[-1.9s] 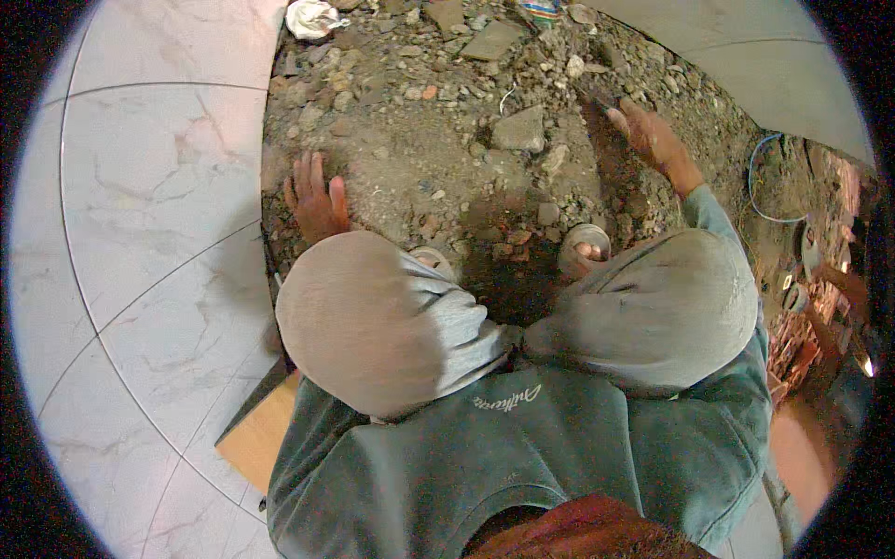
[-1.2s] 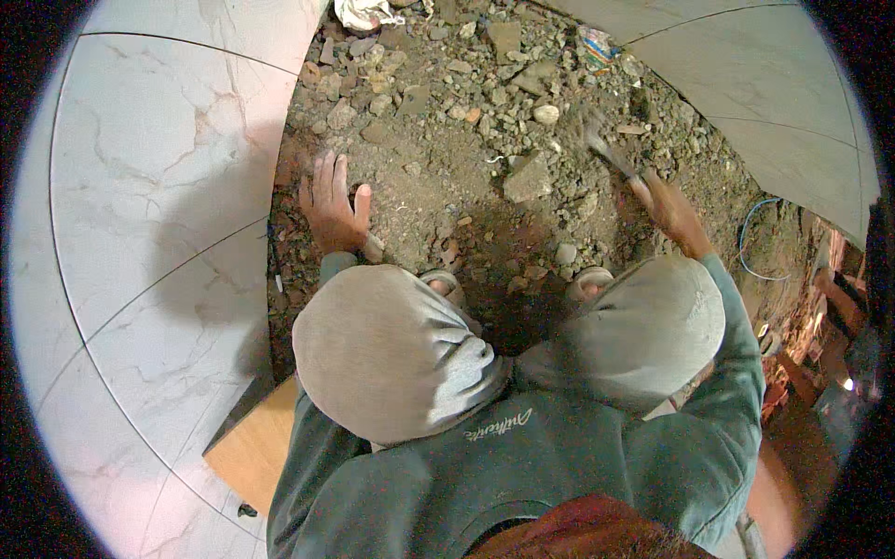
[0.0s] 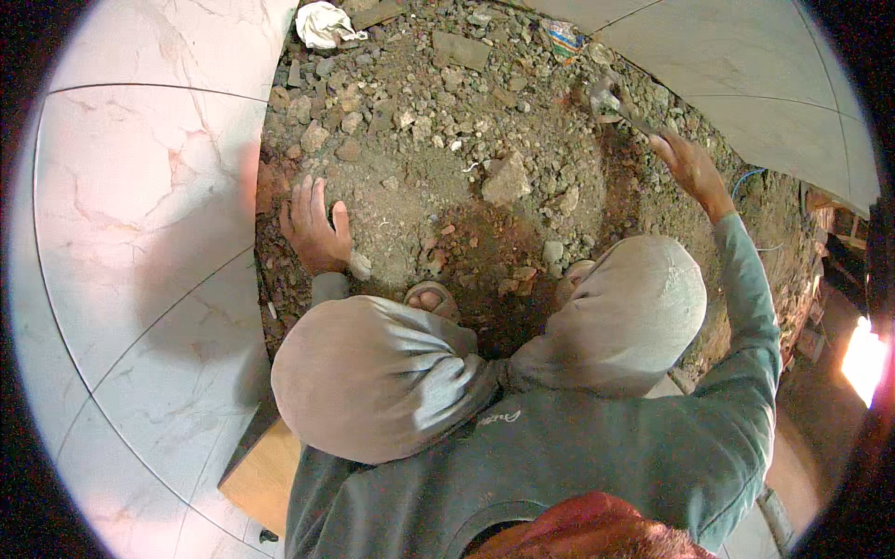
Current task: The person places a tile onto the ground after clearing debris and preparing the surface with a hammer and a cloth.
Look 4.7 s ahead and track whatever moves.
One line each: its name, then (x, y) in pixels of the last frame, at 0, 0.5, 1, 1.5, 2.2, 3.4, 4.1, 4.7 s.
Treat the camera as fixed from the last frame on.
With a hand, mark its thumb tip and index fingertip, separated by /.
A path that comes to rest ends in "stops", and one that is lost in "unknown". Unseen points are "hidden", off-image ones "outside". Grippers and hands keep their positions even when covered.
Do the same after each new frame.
claw hammer: (629, 116) (457, 81) (419, 21) (418, 21) (453, 4) (346, 129) (517, 202) (649, 187)
colorful plastic wrapper: (564, 39) (407, 14) (347, 13) (363, 20) (390, 32) stops
angular concrete chunk: (506, 180) (506, 180) (506, 180) (506, 180) (506, 180) (506, 180) (469, 164) (274, 112)
left hand: (337, 201)/(320, 179) (327, 199)/(312, 177) (338, 205)/(322, 183) (343, 200)/(328, 176) (337, 204)/(323, 180) (328, 201)/(308, 183) (315, 189)/(301, 170) (318, 204)/(306, 192)
right hand: (652, 140)/(659, 140) (492, 91)/(500, 81) (441, 31)/(458, 27) (437, 33)/(459, 49) (471, 20)/(484, 15) (404, 137)/(388, 114) (556, 210)/(559, 195) (657, 230)/(660, 212)

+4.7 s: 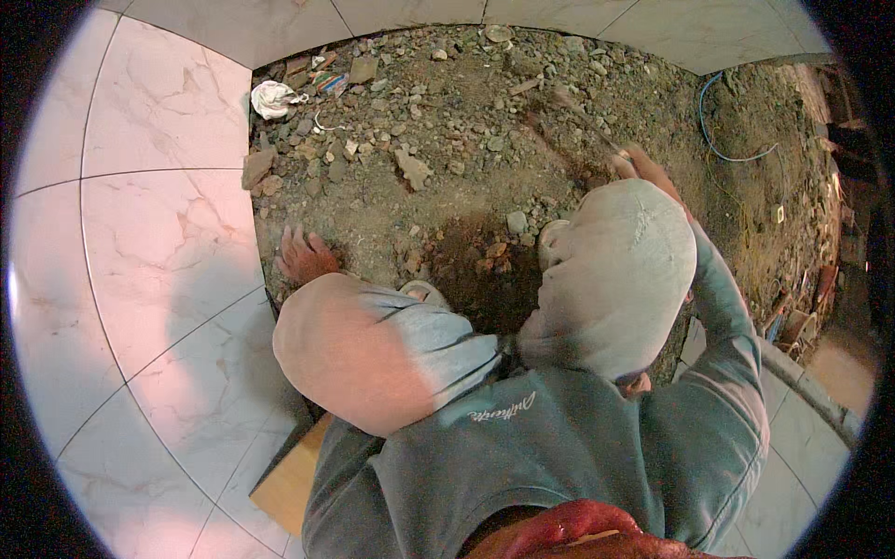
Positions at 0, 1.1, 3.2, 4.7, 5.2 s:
claw hammer: (594, 129) (461, 78) (584, 148) (588, 160) (558, 148)
crumpled white cloth: (274, 99) (274, 99) (267, 96) (294, 84) (251, 89)
angular concrete chunk: (257, 168) (262, 162) (272, 153) stops
left hand: (311, 235)/(299, 227) (304, 155)/(283, 145) (297, 82)/(303, 56) (291, 67)/(272, 66) (271, 88)/(263, 86)
right hand: (617, 165)/(617, 149) (510, 88)/(512, 75) (602, 169)/(610, 165) (596, 176)/(607, 170) (583, 170)/(599, 176)

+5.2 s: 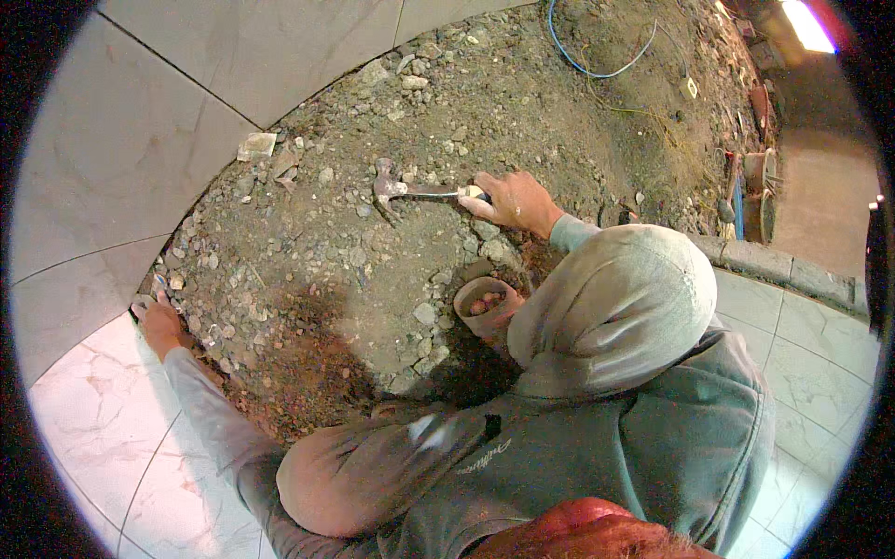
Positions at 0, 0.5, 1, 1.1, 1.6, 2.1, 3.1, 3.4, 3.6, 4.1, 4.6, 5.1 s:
claw hammer: (431, 193) (418, 131) (482, 63) (483, 56) (509, 95) (357, 172) (442, 186) (448, 165) (440, 162) (442, 157) (443, 161) (443, 167)
crumpled white cloth: (144, 305) (161, 313) (159, 327) (159, 327) (159, 327) (159, 327) (159, 327) (159, 327) (159, 327) (159, 327) (171, 311) (172, 294)
angular concrete chunk: (199, 375) (199, 375) (199, 375) (199, 375) (199, 375) (199, 375) (205, 401) (194, 391) (201, 394) stops
left hand: (158, 290)/(151, 291) (176, 283)/(157, 289) (237, 313)/(213, 305) (235, 318)/(213, 309) (238, 308)/(217, 301) (240, 308)/(218, 298) (211, 355)/(198, 362) (201, 329)/(182, 341) (199, 297)/(173, 304) (196, 306)/(179, 307) (185, 307)/(175, 312) (185, 298)/(175, 313)
right hand: (469, 203)/(490, 191) (468, 145)/(478, 127) (524, 85)/(536, 77) (518, 78)/(528, 68) (510, 73)/(496, 93) (360, 169)/(373, 195) (458, 196)/(467, 207) (465, 179)/(476, 198) (462, 178)/(474, 198) (463, 175)/(471, 186) (462, 189)/(475, 199) (451, 204)/(462, 198)

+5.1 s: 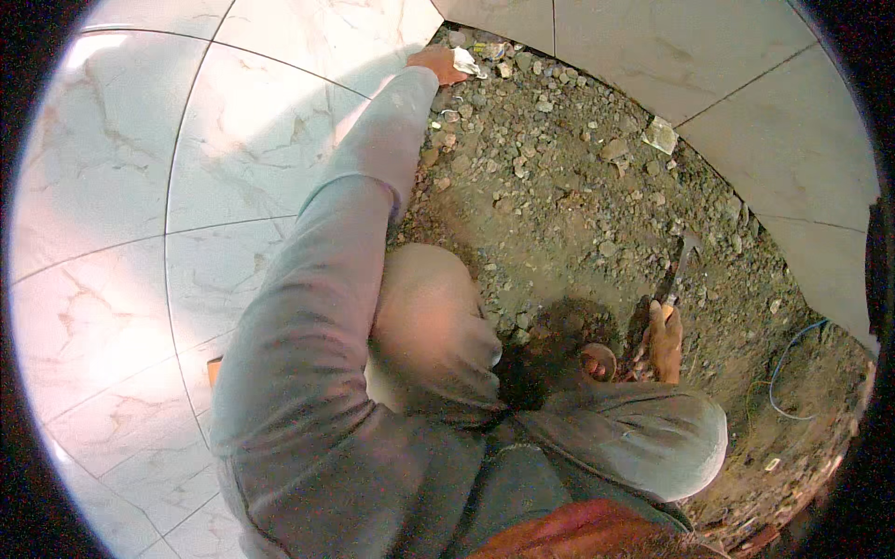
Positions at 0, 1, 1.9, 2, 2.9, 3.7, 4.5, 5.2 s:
claw hammer: (678, 282) (694, 260) hidden hidden hidden hidden hidden hidden
wood-grain square tile: (214, 372) (214, 372) (214, 372) (214, 372) (214, 372) (192, 411) (249, 432) (47, 347)
crumpled white cloth: (463, 60) (458, 73) (432, 75) (438, 71) (465, 62) (446, 62) stops
left hand: (464, 74)/(439, 67) (445, 72)/(442, 74) (460, 95)/(460, 72) (460, 89)/(458, 56) (466, 65)/(448, 43) (246, 372)/(218, 375) (260, 428)/(273, 429) unknown
right hand: (655, 302)/(657, 307) (687, 302)/(692, 294) (690, 304)/(687, 295) (690, 305)/(689, 295) (695, 304)/(693, 296) (696, 275)/(697, 269) (780, 251)/(779, 245) (437, 176)/(453, 113)

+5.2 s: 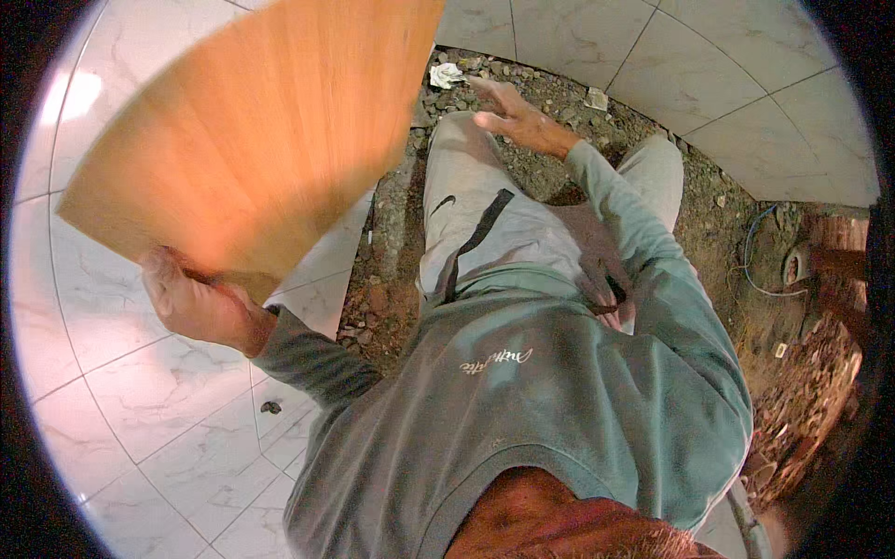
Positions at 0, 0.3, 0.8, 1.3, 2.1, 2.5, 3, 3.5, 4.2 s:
wood-grain square tile: (266, 140) (322, 55) (499, 59) (518, 131) (481, 126) (491, 128) (482, 129) (526, 150) (483, 128)
left hand: (148, 251)/(174, 243) (121, 149)/(136, 119) (336, 101)/(354, 76) (442, 173)/(460, 160) (411, 158)/(424, 161) (417, 158)/(430, 160) (412, 160)/(424, 165) (452, 183)/(465, 181) (423, 154)/(432, 163)
right hand: (476, 119)/(474, 94) (529, 27)/(529, 10) (668, 16)/(671, 4) (598, 79)/(594, 68) (552, 128)/(560, 135) (554, 124)/(566, 135) (543, 122)/(555, 134) (603, 154)/(606, 150) (553, 117)/(562, 131)

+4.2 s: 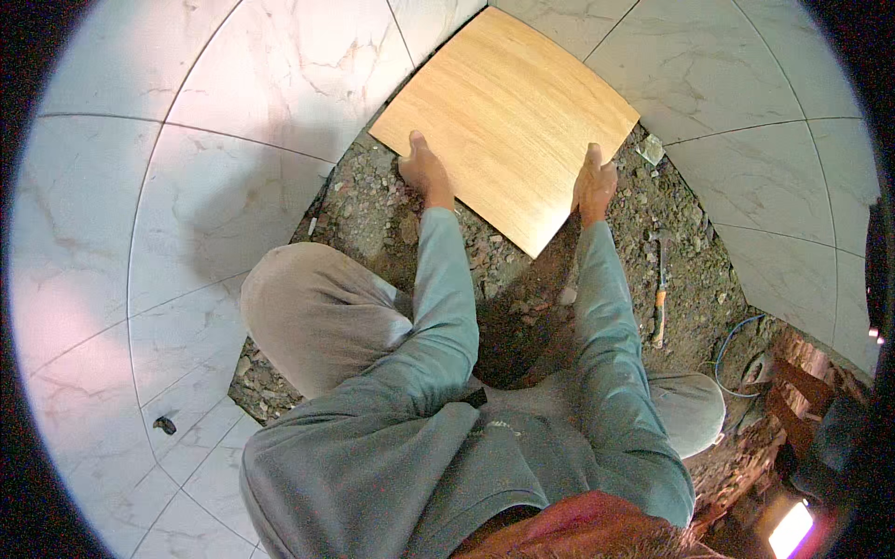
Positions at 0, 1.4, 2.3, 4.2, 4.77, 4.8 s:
left hand: (413, 131)/(418, 145) (464, 81)/(458, 37) (482, 77)/(467, 39) (376, 224)/(358, 203) (369, 217)/(353, 198) (368, 217)/(353, 198)
right hand: (596, 147)/(593, 164) (576, 145)/(578, 170) (595, 143)/(587, 160) (563, 99)/(579, 88) (605, 159)/(595, 167) (606, 164)/(598, 170)

